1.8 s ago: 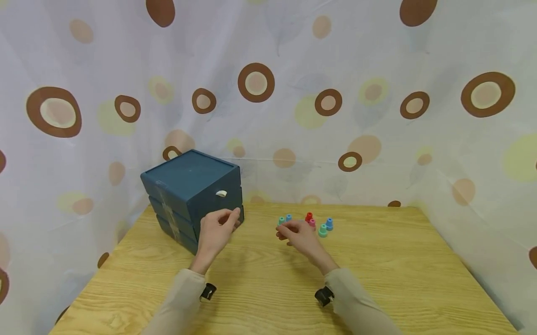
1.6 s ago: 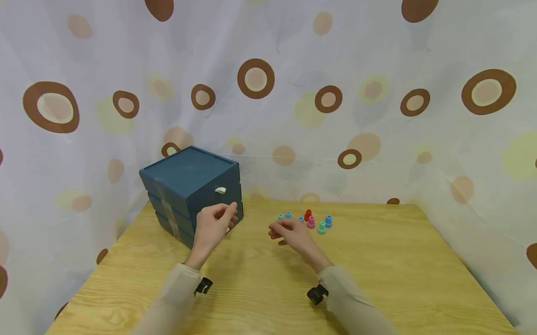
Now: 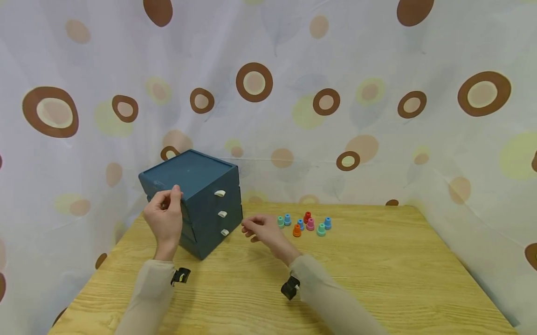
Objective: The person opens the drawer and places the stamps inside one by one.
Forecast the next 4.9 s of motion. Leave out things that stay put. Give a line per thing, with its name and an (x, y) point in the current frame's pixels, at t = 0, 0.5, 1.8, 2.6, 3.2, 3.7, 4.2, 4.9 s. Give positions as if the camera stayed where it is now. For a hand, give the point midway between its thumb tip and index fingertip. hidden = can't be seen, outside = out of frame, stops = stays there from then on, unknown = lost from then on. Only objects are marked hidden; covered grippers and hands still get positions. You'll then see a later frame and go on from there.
dark blue top drawer with white handle: (214, 194) (214, 194) (214, 194) (214, 194) (222, 195) (226, 198) stops
right hand: (249, 221) (239, 220) (231, 193) (230, 192) (240, 197) (247, 202) (248, 203) (251, 204)

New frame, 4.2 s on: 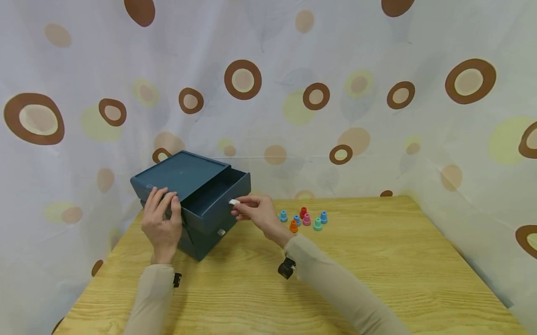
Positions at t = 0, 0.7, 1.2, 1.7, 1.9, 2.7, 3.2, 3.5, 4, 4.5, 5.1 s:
right hand: (243, 202) (245, 203) (249, 204) (251, 205) (253, 206) (267, 206) (282, 209) (293, 208) (314, 205) (326, 202) (332, 205)

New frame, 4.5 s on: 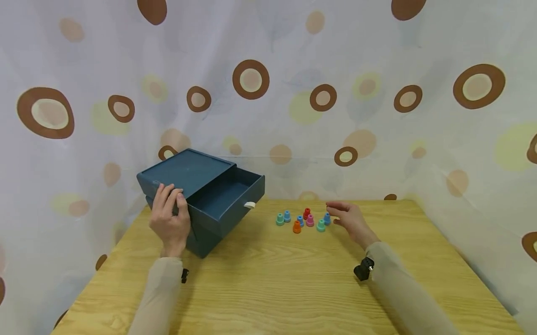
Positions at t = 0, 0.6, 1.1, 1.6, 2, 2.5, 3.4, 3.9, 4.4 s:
small blue stamp: (327, 219) (327, 219) (327, 219) (327, 218) (329, 220) (329, 218) (325, 204) (313, 202) (298, 204)
right hand: (330, 204) (336, 207) (332, 209) (328, 211) (329, 214) (332, 211) (328, 198) (316, 196) (301, 197)

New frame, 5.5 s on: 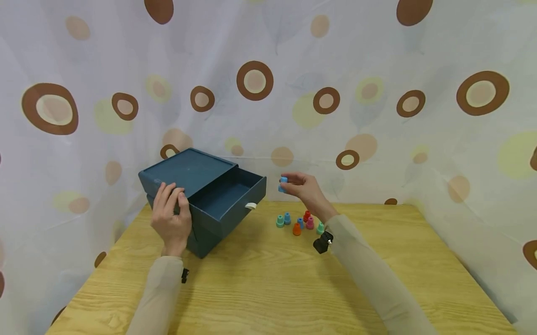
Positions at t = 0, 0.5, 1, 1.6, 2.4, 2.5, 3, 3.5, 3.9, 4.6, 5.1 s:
small blue stamp: (283, 184) (275, 175) (267, 168) (251, 162) (233, 170) (234, 171) (234, 176) (234, 179) stops
right hand: (287, 179) (280, 170) (271, 164) (256, 159) (240, 166) (240, 168) (239, 172) (241, 175) stops

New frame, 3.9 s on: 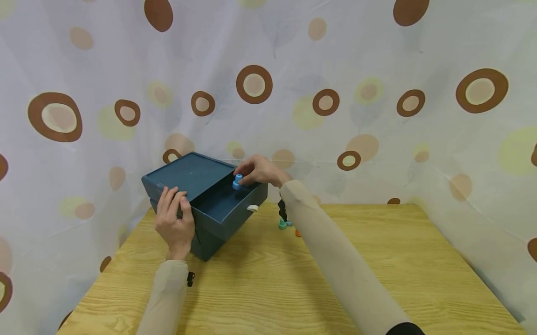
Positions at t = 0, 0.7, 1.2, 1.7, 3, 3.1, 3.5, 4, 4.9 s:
right hand: (244, 179) (242, 179) (241, 179) (245, 172) (276, 178) (278, 179) (289, 189) (306, 199) (327, 213)

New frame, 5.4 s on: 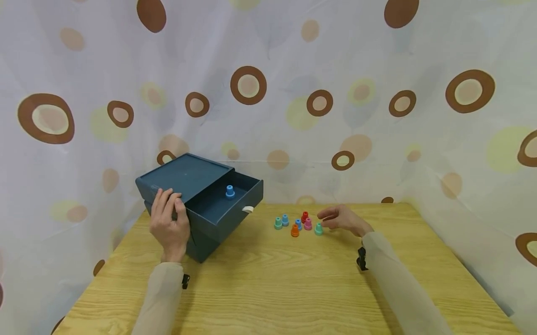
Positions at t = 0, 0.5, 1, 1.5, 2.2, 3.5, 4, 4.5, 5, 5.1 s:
small mint green stamp: (319, 229) (319, 229) (318, 229) (319, 229) (316, 223) (300, 209) (292, 206) (281, 203) (274, 199) (273, 198)
right hand: (325, 218) (322, 222) (321, 225) (321, 224) (318, 218) (303, 205) (295, 203) (285, 200) (278, 195) (276, 194)

